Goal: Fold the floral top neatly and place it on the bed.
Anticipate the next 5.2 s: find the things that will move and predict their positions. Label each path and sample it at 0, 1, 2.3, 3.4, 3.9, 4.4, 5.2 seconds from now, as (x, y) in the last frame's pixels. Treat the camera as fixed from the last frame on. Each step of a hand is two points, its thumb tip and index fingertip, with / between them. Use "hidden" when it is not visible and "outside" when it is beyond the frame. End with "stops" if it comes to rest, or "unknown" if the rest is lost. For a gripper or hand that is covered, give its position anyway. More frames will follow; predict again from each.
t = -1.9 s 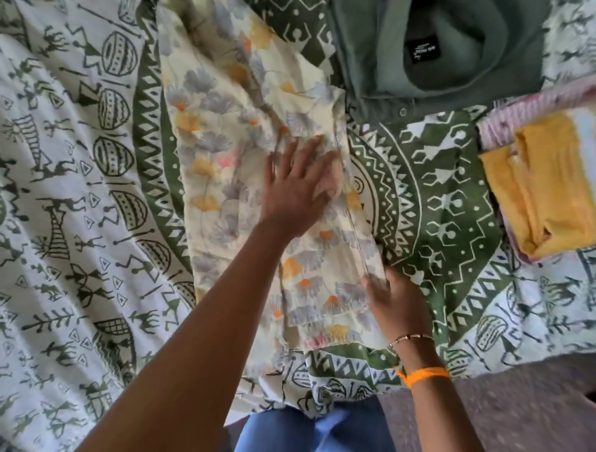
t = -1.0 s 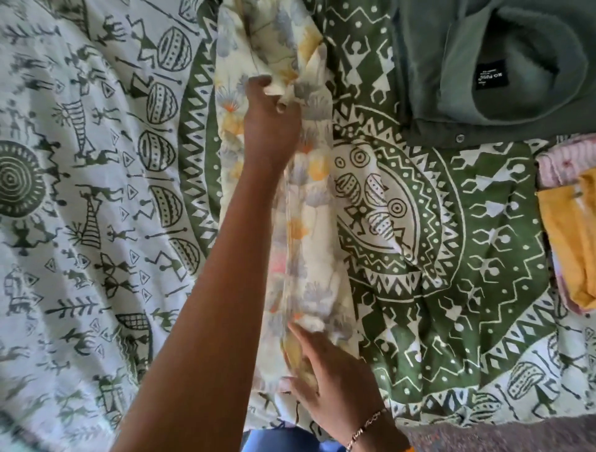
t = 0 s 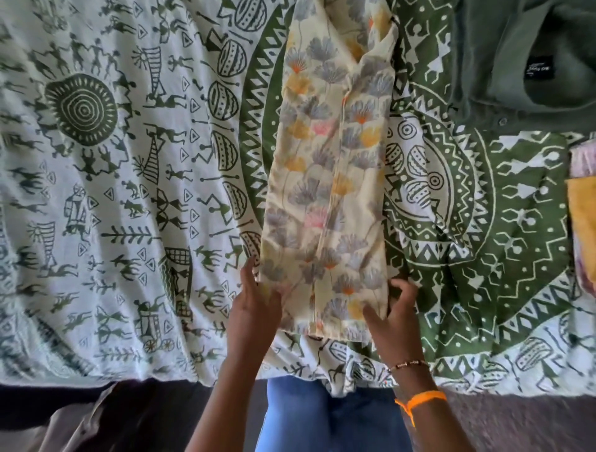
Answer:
cream floral top: (326, 172) (337, 120) (340, 174) (333, 175) (336, 185) (469, 217) outside
left hand: (273, 291)/(255, 260) (324, 168)/(315, 148) (299, 124)/(303, 146) (291, 166)/(266, 161) (305, 181)/(310, 170) (430, 232)/(443, 239) (553, 300)/outside
right hand: (361, 304)/(386, 280) (373, 151)/(361, 140) (397, 123)/(396, 146) (380, 182)/(399, 184) (380, 189)/(373, 190) (378, 296)/(371, 238) outside

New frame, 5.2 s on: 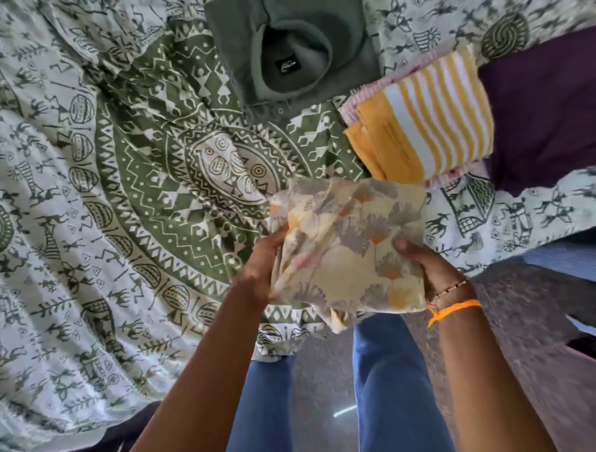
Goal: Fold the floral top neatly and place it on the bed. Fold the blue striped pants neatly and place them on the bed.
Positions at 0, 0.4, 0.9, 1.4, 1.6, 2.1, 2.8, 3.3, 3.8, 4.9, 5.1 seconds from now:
cream floral top: (349, 250) (419, 156) (424, 130) (417, 131) (417, 132) (416, 130) (425, 125) (407, 131) (400, 134) stops
left hand: (294, 225)/(323, 236) (385, 180)/(378, 163) (396, 92)/(379, 110) (382, 106)/(379, 118) (370, 104)/(374, 119) (357, 109)/(373, 129) (403, 123)/(401, 105) (424, 133)/(393, 106) (438, 153)/(449, 145) outside outside
right hand: (394, 248)/(371, 237) (491, 142)/(491, 104) (476, 60)/(474, 68) (485, 60)/(479, 77) (484, 63)/(479, 80) (490, 67)/(488, 77) (485, 98)/(486, 68) (428, 122)/(427, 86) (500, 133)/(482, 129) outside outside

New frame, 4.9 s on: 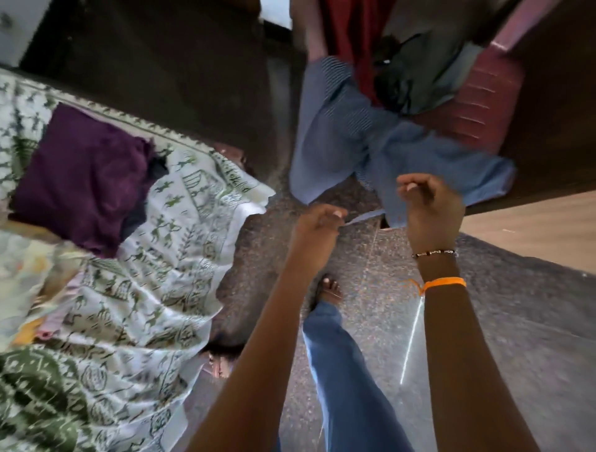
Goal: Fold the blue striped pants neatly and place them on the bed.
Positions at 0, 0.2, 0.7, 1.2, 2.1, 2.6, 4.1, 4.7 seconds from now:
blue striped pants: (377, 144) (377, 144) (396, 145) (399, 154) (334, 173) outside hidden hidden
left hand: (339, 216)/(345, 216) (377, 188)/(378, 180) (413, 152)/(407, 154) (356, 194)/(371, 195) (284, 205)/(289, 196) outside unknown
right hand: (411, 187)/(398, 180) (469, 163)/(455, 158) (488, 150)/(480, 153) (443, 173)/(440, 171) (290, 245)/(307, 247) outside unknown

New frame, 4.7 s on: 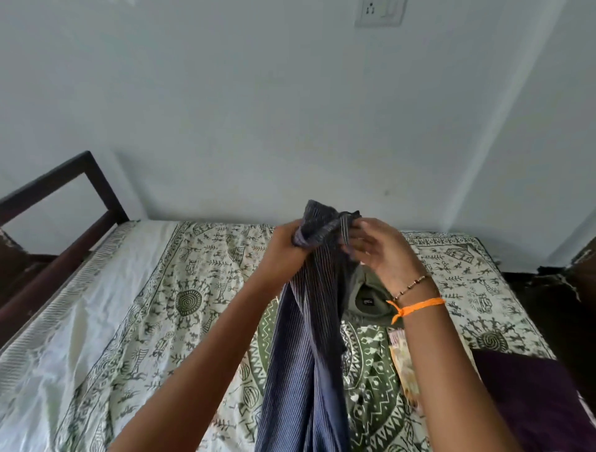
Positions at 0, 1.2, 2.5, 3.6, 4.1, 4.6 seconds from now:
blue striped pants: (309, 326) (343, 212) (315, 287) (321, 279) (316, 275) (305, 282)
left hand: (324, 241)/(329, 232) (289, 81)/(310, 94) (275, 210)/(283, 213) (278, 221)/(286, 228) (281, 230)/(290, 230) (265, 243)/(257, 229)
right hand: (358, 224)/(357, 222) (405, 94)/(390, 113) (372, 205)/(366, 207) (369, 225)/(365, 227) (366, 221)/(363, 225) (343, 237)/(352, 225)

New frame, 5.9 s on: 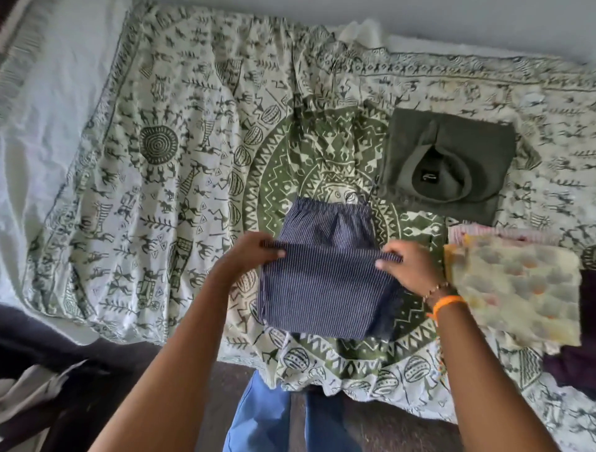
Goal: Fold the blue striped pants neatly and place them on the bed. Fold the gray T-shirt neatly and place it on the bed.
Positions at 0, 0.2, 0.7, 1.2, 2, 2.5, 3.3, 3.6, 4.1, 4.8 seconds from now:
blue striped pants: (326, 280) (326, 254) (325, 253) (327, 248) (326, 244) (334, 246) (526, 289) (529, 282) (516, 279) (543, 310)
left hand: (281, 255)/(279, 256) (289, 204)/(278, 186) (294, 258)/(288, 257) (296, 252)/(302, 256) (284, 249)/(296, 248) (293, 251)/(303, 250) (465, 319)/(451, 290) (512, 308)/(520, 277) (510, 294)/(515, 266) outside
right hand: (376, 264)/(380, 253) (366, 214)/(377, 198) (355, 262)/(384, 264) (354, 258)/(353, 256) (386, 283)/(343, 278) (375, 247)/(369, 252) (567, 322)/(585, 314) (511, 308)/(535, 275) (511, 296)/(525, 268) outside

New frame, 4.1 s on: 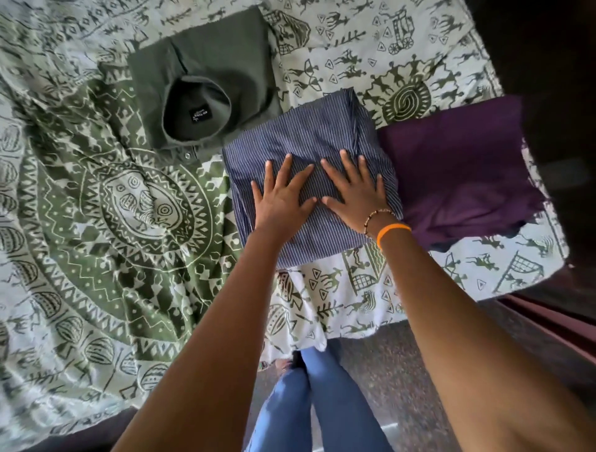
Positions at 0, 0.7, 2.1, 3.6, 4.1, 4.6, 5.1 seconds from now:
blue striped pants: (310, 177) (313, 198) stops
left hand: (315, 196)/(310, 162) outside outside outside unknown
right hand: (324, 196)/(324, 159) outside outside outside outside unknown

